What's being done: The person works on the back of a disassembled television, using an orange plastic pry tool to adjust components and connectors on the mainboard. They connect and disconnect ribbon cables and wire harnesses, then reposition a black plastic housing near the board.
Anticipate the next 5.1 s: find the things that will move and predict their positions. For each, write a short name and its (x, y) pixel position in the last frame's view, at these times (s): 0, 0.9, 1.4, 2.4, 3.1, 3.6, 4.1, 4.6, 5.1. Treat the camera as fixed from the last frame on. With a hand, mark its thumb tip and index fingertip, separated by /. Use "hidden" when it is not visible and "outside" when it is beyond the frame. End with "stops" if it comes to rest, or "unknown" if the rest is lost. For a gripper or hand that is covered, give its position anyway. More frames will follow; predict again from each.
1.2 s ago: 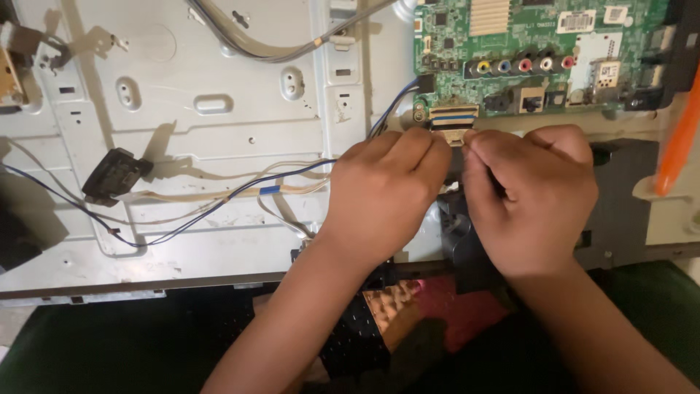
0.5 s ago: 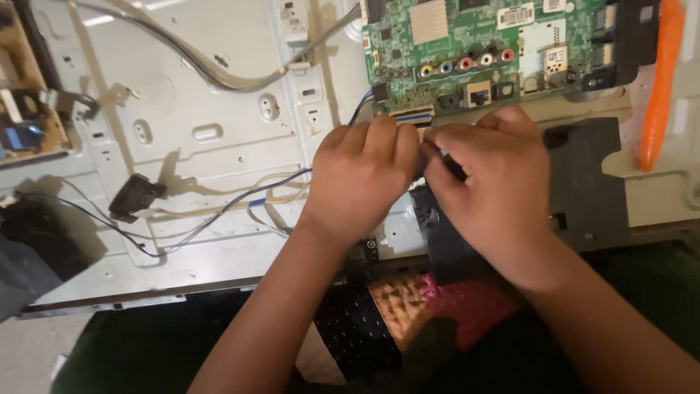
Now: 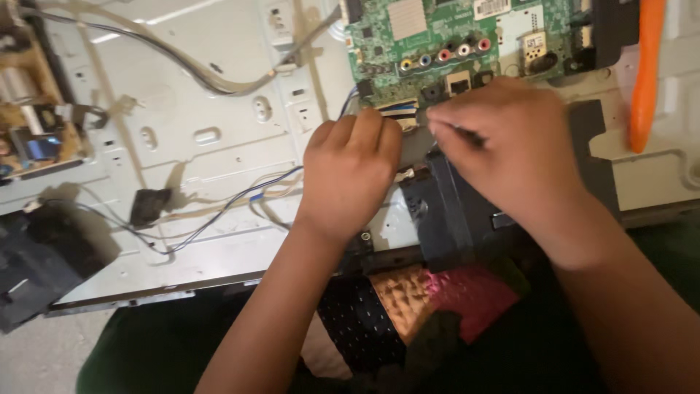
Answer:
narrow ribbon cable with blue tape: (257, 198) hidden hidden (189, 194) (241, 217) (277, 227) (276, 246) (240, 190) (205, 137)
left hand: (387, 147)/(385, 142) (357, 129)/(365, 109) (349, 138)/(357, 119) (339, 147)/(340, 123) (386, 157)/(387, 157) (391, 156)/(390, 153) (392, 154)/(393, 152) (386, 151)/(367, 119) (377, 139)/(371, 112)
right hand: (435, 124)/(432, 111) (415, 139)/(425, 140) (415, 143)/(425, 131) (467, 133)/(449, 119) (534, 180)/(558, 186) (601, 157)/(611, 175) (563, 155)/(582, 160) (482, 174)/(493, 149) (509, 180)/(513, 149)

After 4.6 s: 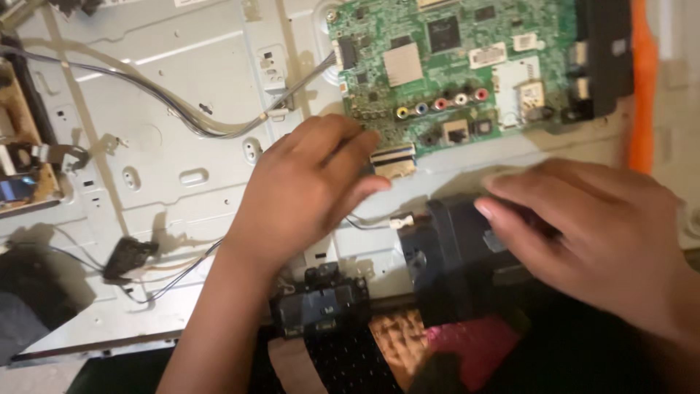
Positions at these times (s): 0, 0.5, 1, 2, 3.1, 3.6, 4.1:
narrow ribbon cable with blue tape: (244, 235) (242, 234) (243, 237) (222, 242) (260, 231) (253, 234) (253, 234)
left hand: (389, 187)/(369, 152) (379, 173)/(373, 145) (364, 186)/(372, 153) (375, 168)/(379, 169) (392, 203)/(386, 206) outside outside
right hand: (489, 213)/(501, 188) (515, 217)/(519, 185) (550, 233)/(555, 206) (557, 166)/(567, 140) (577, 158)/(583, 136) (612, 140)/(615, 124) (661, 82)/(661, 74)

